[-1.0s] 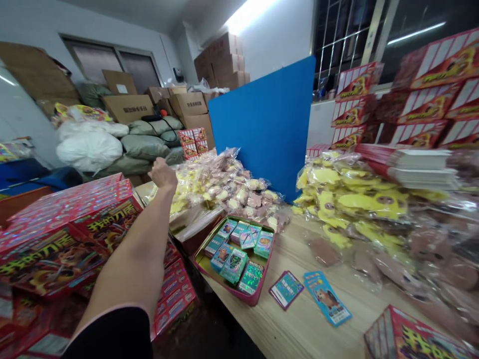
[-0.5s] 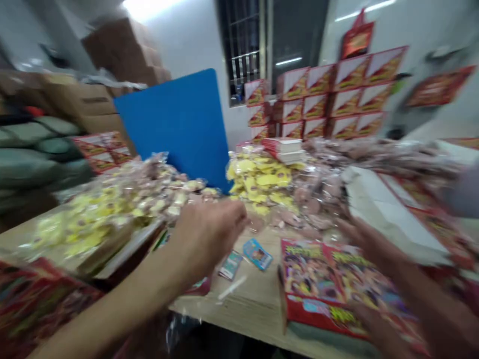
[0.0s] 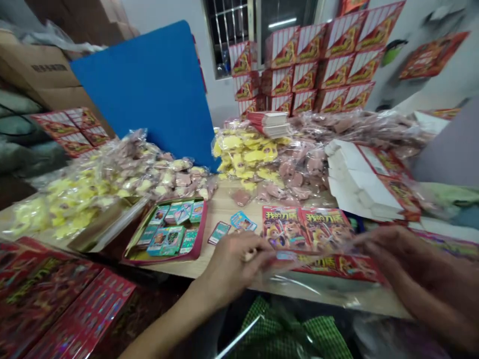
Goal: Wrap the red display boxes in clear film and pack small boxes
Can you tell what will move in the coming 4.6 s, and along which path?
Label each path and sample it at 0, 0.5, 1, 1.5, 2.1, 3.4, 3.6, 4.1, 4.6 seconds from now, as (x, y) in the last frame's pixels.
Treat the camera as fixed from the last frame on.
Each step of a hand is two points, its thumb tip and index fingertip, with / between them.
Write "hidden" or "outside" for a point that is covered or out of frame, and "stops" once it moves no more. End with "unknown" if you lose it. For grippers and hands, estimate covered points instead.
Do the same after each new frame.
clear plastic film bag: (307, 289) (322, 285) (317, 303) (312, 327) (318, 323) outside (445, 334) (385, 298) (348, 321)
left hand: (272, 255)/(276, 262) (294, 248)/(283, 246) (307, 255)/(307, 257) (314, 271)/(324, 289) (311, 267)/(319, 270) outside (392, 271)/(390, 282) (358, 265)/(339, 262) (360, 281)/(354, 271)
right hand: (358, 239)/(354, 245) (365, 242)/(372, 261) (361, 266)/(350, 266) (317, 264)/(305, 268) (314, 260)/(302, 249) outside outside (436, 271)/(475, 307) (362, 276)/(348, 279)

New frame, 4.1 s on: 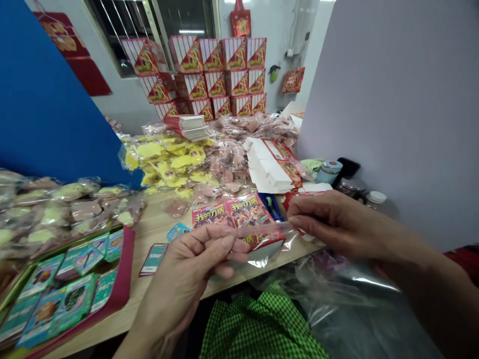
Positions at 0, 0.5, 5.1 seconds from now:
clear plastic film bag: (266, 254) (252, 286) hidden
left hand: (241, 238)/(238, 241) (255, 248)/(256, 242) unknown
right hand: (289, 220)/(308, 234) (259, 243)/(253, 250) (317, 261)/(307, 249)

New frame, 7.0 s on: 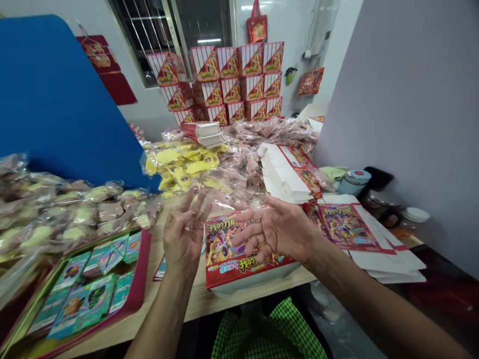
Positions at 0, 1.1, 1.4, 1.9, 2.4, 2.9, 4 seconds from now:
clear plastic film bag: (231, 197) (243, 227) (245, 231) (246, 234) (247, 235) (245, 237) (249, 237)
left hand: (194, 213)/(185, 218) (205, 268)/(199, 279) (211, 273)/(202, 284) (213, 270)/(199, 288) (211, 269)/(201, 286) (210, 273)/(198, 280) (223, 265)/(202, 246)
right hand: (260, 198)/(238, 223) (280, 234)/(295, 235) (282, 236)/(298, 239) (279, 238)/(298, 244) (280, 237)/(300, 245) (284, 236)/(298, 244) (284, 237)/(288, 228)

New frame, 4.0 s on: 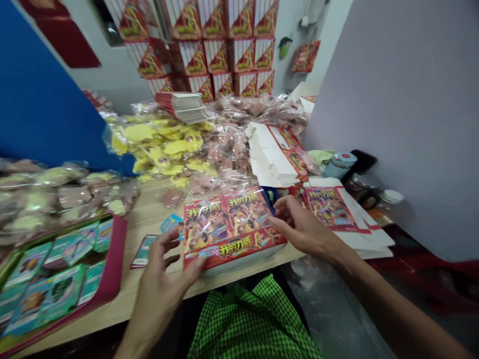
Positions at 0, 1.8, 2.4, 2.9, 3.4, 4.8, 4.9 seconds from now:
red display box filled with small boxes: (232, 233) (214, 243) (207, 232) (210, 231) (207, 248) (207, 240) (207, 240)
clear plastic film bag: (231, 221) (211, 225) (203, 219) (207, 220) (204, 235) (194, 244) (196, 243)
left hand: (201, 252)/(179, 233) (169, 209)/(171, 218) (170, 198)/(164, 209) (174, 200)/(165, 202) (157, 223)/(152, 233) (145, 269)/(160, 281) (147, 269)/(163, 273)
right hand: (267, 220)/(272, 211) (238, 205)/(238, 199) (224, 191)/(228, 193) unknown

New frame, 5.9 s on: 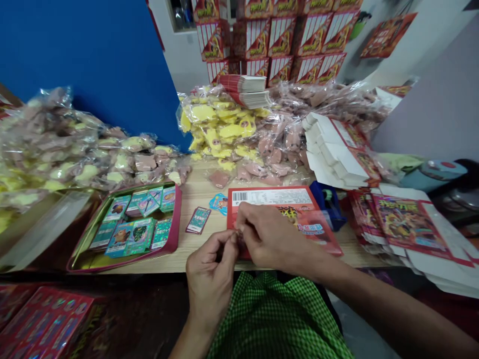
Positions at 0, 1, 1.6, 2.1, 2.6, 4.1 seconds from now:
clear plastic film bag: (281, 220) (276, 225) (280, 225) (270, 228) hidden (276, 224)
thin clear adhesive backing strip: hidden hidden (316, 278) (425, 301) hidden hidden
left hand: (237, 237)/(243, 238) (243, 221)/(227, 205) (236, 213)/(230, 211) (234, 214)/(224, 210) unknown
right hand: (246, 228)/(246, 233) (461, 270)/(455, 277) (322, 207)/(322, 209) outside (373, 315)/(380, 325) (315, 220)/(324, 228)

